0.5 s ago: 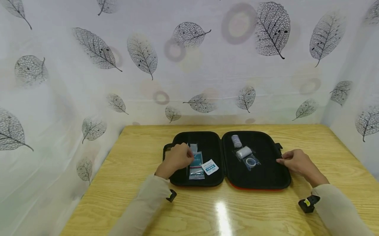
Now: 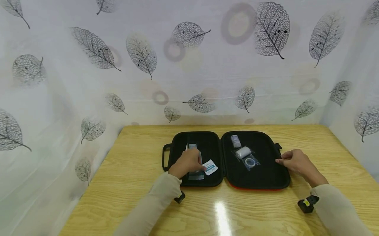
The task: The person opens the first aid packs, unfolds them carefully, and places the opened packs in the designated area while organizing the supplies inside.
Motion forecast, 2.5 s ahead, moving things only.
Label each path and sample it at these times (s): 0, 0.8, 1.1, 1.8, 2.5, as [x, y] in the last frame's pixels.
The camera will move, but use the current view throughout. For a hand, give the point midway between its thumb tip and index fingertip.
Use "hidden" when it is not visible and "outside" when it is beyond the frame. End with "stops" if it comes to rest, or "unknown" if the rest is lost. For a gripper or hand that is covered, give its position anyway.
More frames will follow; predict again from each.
small white and blue wipe packet: [210, 167] [207, 164] [193, 153] [179, 148] [191, 151]
left hand: [203, 170] [199, 161] [187, 151] [172, 148] [184, 153]

